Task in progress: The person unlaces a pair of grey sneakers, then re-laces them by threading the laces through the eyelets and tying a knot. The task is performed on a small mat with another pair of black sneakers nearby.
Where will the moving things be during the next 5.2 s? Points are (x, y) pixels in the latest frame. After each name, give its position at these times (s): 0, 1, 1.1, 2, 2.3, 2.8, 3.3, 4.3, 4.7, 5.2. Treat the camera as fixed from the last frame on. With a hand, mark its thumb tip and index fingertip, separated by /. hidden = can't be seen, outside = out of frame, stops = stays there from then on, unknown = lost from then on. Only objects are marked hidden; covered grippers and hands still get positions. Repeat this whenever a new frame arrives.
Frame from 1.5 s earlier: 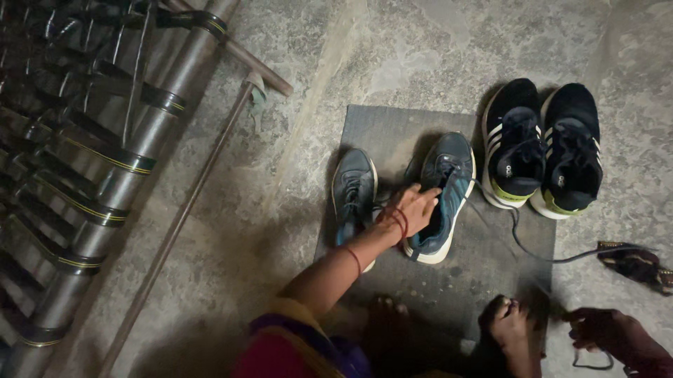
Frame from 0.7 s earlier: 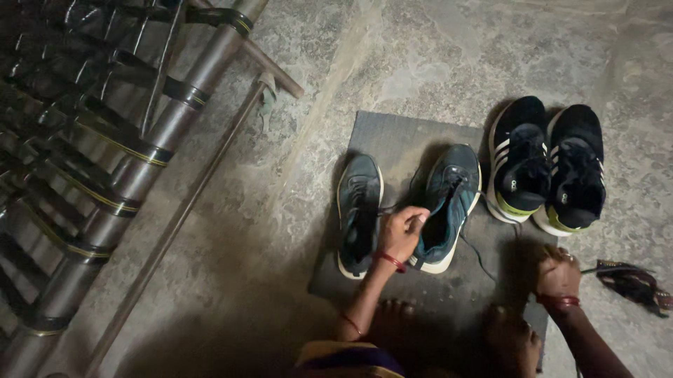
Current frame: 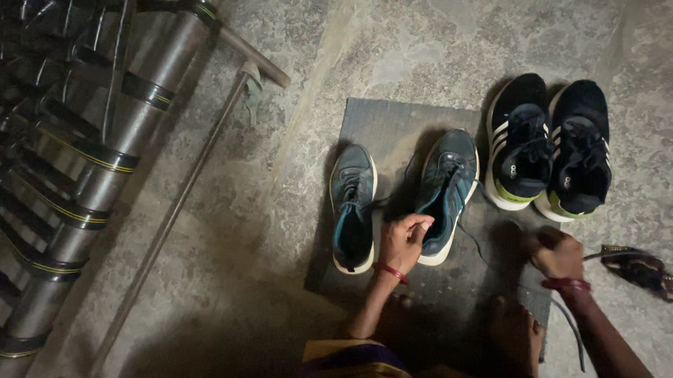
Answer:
grey sneaker with teal stripes: (445, 195) (448, 204) (449, 205) (452, 203) (450, 207) stops
grey shoelace: (494, 210) (501, 198) (501, 198) (476, 198) (455, 189) (448, 189) stops
left hand: (429, 223)/(432, 220) (428, 222)/(433, 218) (430, 222)/(435, 217) (440, 202)/(440, 185) (440, 195)/(441, 187) (429, 187)/(434, 184) (432, 188)/(437, 183) (440, 191)/(438, 185) (439, 185)/(439, 181) (436, 184)/(436, 182)
right hand: (535, 240)/(536, 237) (504, 307)/(513, 303) (503, 306)/(513, 302) (484, 186)/(475, 182) (456, 183)/(452, 176) (456, 189)/(454, 183) stops

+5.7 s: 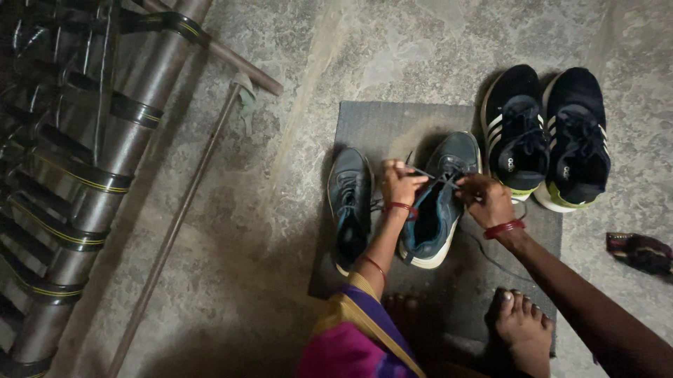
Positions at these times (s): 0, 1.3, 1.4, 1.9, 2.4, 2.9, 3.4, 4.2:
grey sneaker with teal stripes: (440, 202) (435, 200) (434, 200) (427, 200) (426, 199) (429, 199) (429, 200) (425, 204)
grey shoelace: (442, 180) (406, 170) (394, 170) (379, 187) (426, 179) stops
left hand: (403, 165)/(404, 166) (299, 150)/(313, 148) (260, 153)/(280, 151) (217, 178)/(235, 176) (380, 182)/(369, 167) (418, 179)/(413, 180) (411, 176)/(405, 182) (400, 186)/(404, 188)
right hand: (460, 194)/(460, 183) (465, 172)/(447, 152) (465, 175)/(448, 152) (467, 177)/(443, 154) (466, 189)/(455, 177) (454, 198)/(448, 188) (458, 204)/(453, 190) (450, 206)/(447, 186)

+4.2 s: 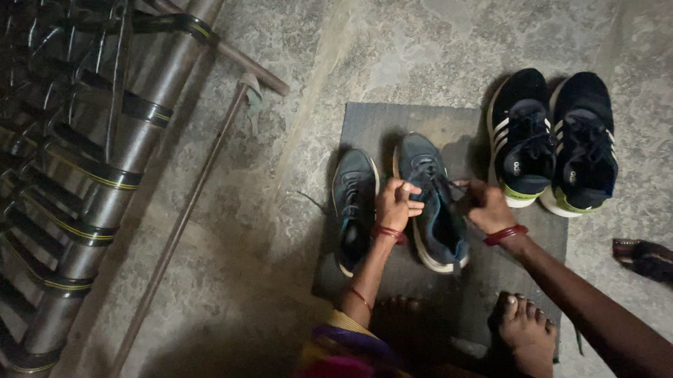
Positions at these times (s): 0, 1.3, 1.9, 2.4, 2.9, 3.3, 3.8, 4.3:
grey shoelace: (435, 184) (411, 193) (412, 192) (415, 190) (440, 217) (442, 213) (437, 213) (434, 211)
left hand: (408, 186)/(411, 188) (315, 241)/(322, 247) (300, 228)/(302, 210) (374, 204)/(372, 199) (425, 221)/(422, 216) (411, 216)/(407, 213) (414, 219)/(410, 215) (416, 221)/(412, 217)
right hand: (457, 207)/(454, 187) (509, 303)/(516, 310) (510, 302)/(516, 305) (564, 221)/(561, 198) (453, 236)/(448, 214) (481, 225)/(471, 213) (475, 232)/(470, 207) (462, 240)/(455, 213)

